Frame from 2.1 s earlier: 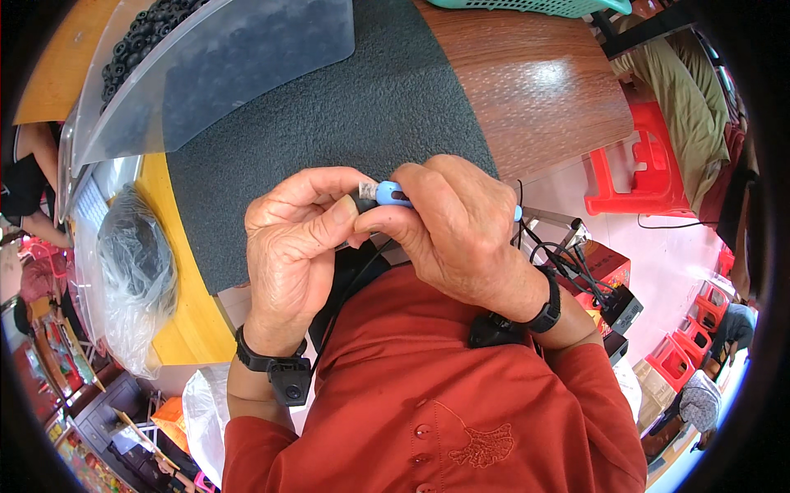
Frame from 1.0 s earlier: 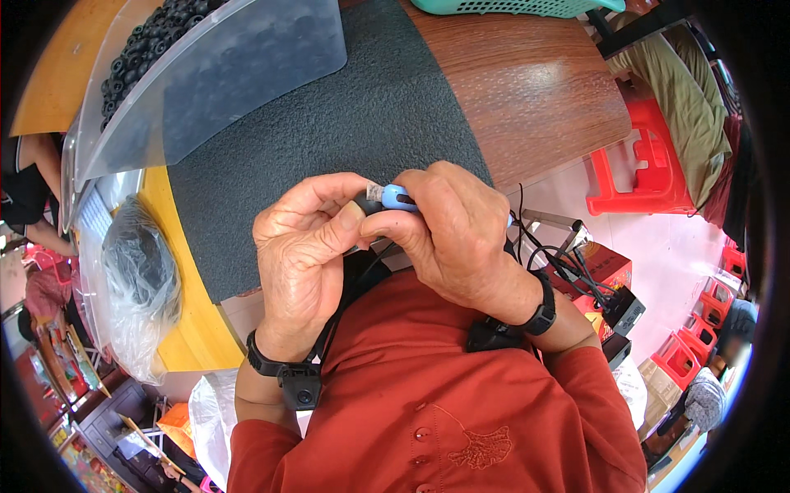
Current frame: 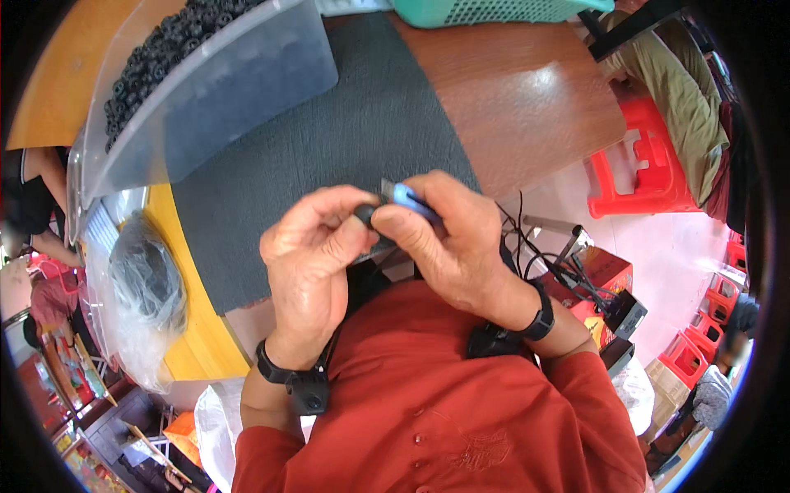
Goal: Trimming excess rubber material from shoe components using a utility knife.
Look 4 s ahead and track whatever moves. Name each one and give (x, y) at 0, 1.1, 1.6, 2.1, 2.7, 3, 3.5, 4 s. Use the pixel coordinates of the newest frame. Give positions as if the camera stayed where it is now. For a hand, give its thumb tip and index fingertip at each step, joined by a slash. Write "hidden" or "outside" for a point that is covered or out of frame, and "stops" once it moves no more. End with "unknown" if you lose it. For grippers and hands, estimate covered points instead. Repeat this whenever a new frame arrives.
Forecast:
blue utility knife: (410, 200) (334, 190) (330, 185) (404, 212) (317, 173) (310, 166) stops
right hand: (376, 220)/(404, 209) (328, 217)/(359, 206) (326, 208)/(356, 198) (365, 228)/(399, 222) (312, 200)/(339, 186) (309, 195)/(333, 182) (300, 193)/(324, 179) (301, 189)/(327, 174)

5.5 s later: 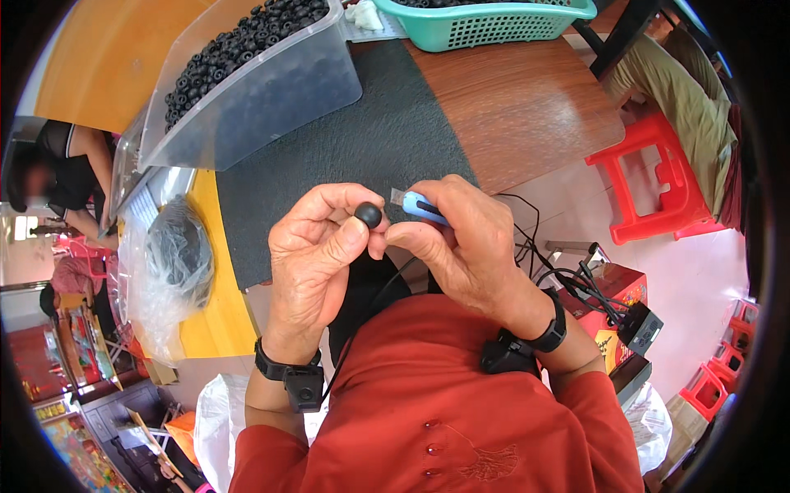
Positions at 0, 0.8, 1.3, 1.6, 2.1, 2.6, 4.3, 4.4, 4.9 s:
blue utility knife: (421, 207) (405, 210) (399, 212) (425, 186) (408, 183) (422, 178) (382, 185) (381, 189) (378, 194)
round black rubber piece: (368, 214) (375, 213) (371, 217) (368, 207) (427, 62) hidden hidden hidden hidden
left hand: (362, 223)/(371, 196) (369, 223)/(372, 194) (371, 226)/(375, 200) (369, 211)/(370, 190) (426, 65)/(426, 54) (275, 19)/(280, 7) (332, 200)/(343, 177) (336, 204)/(347, 179) (339, 205)/(350, 184)
right hand: (385, 237)/(415, 207) (381, 230)/(411, 209) (388, 224)/(415, 223) (401, 200)/(426, 203) (397, 191)/(419, 194) (406, 188)/(427, 185) (357, 211)/(384, 188) (356, 213)/(387, 190) (354, 214)/(385, 198)

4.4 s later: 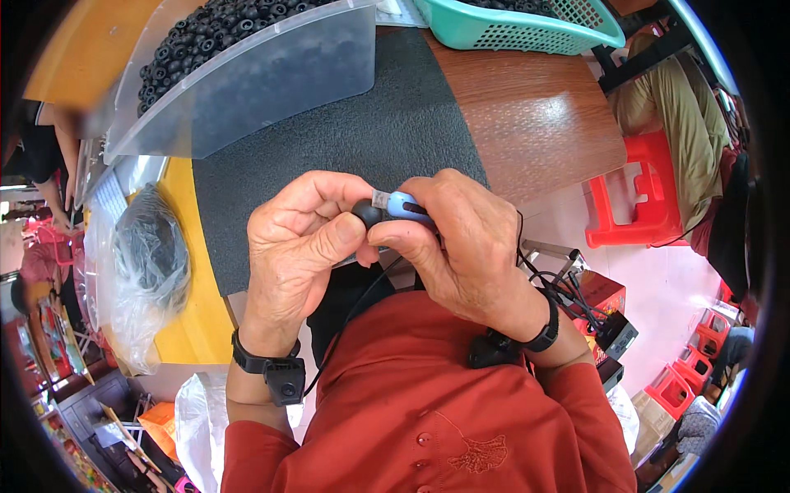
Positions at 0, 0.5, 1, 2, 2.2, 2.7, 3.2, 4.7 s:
blue utility knife: (406, 206) (401, 211) (400, 214) (418, 197) (427, 193) (434, 187) (430, 191) (397, 197)
round black rubber piece: (367, 213) (367, 216) (368, 218) (379, 209) (388, 191) hidden hidden hidden
left hand: (359, 224)/(365, 190) (361, 225)/(367, 195) (364, 227)/(368, 198) (381, 219)/(377, 193) (396, 189)/(397, 166) outside (257, 57)/(251, 42) (342, 212)/(356, 177)
right hand: (375, 232)/(413, 209) (373, 233)/(409, 216) (376, 235)/(413, 220) (391, 210)/(414, 206) (410, 200)/(419, 200) (416, 198)/(431, 198) (411, 202)/(428, 199) (365, 221)/(397, 202)

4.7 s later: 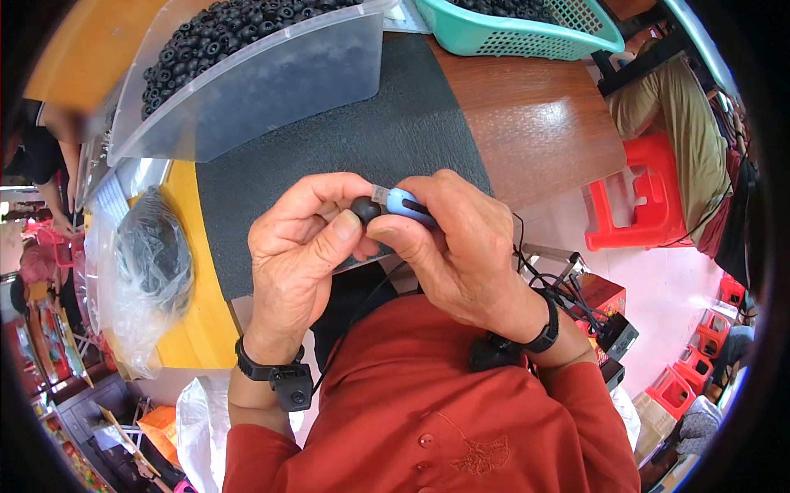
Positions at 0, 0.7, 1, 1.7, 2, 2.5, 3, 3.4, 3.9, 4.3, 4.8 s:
blue utility knife: (406, 205) (402, 213) (400, 218) (428, 205) (416, 198) (434, 197) (433, 196) (428, 195) (428, 193) (432, 197) (423, 194)
round black rubber piece: (365, 210) (367, 217) (368, 221) (375, 222) (376, 207) (527, 11) hidden hidden hidden hidden hidden
round black rubber piece: hidden hidden hidden hidden hidden hidden hidden hidden hidden (257, 28) (337, 193)
left hand: (353, 220)/(365, 184) (357, 225)/(368, 196) (360, 228)/(370, 202) (370, 227)/(376, 204) (370, 212)/(371, 187) (512, 21)/(511, 1) outside (283, 53)/(268, 41) (282, 64)/(271, 44) (260, 29)/(253, 11) (332, 206)/(338, 168)
right hand: (375, 228)/(406, 209) (376, 236)/(408, 212) (380, 236)/(410, 219) (392, 227)/(422, 211) (398, 214)/(415, 204) (415, 215)/(429, 203) (420, 206)/(432, 198) (416, 206)/(428, 198) (414, 202)/(426, 197) (420, 207)/(431, 202) (405, 211)/(421, 201)

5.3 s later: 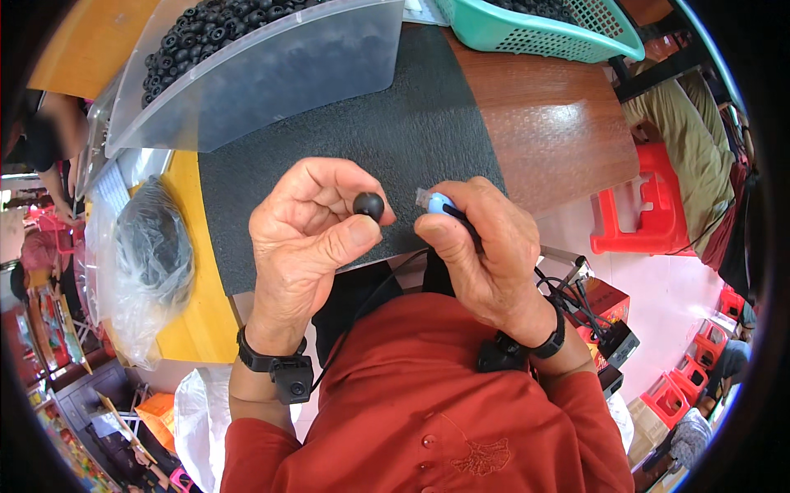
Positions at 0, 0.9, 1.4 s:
blue utility knife: (441, 205) (413, 221) (413, 226)
round black rubber piece: (368, 207) (382, 226) (386, 232)
left hand: (374, 225)/(363, 174) (380, 238)/(381, 199) (388, 244)/(389, 210)
right hand: (414, 221)/(437, 202) (388, 247)/(419, 216) (391, 246)/(428, 234)

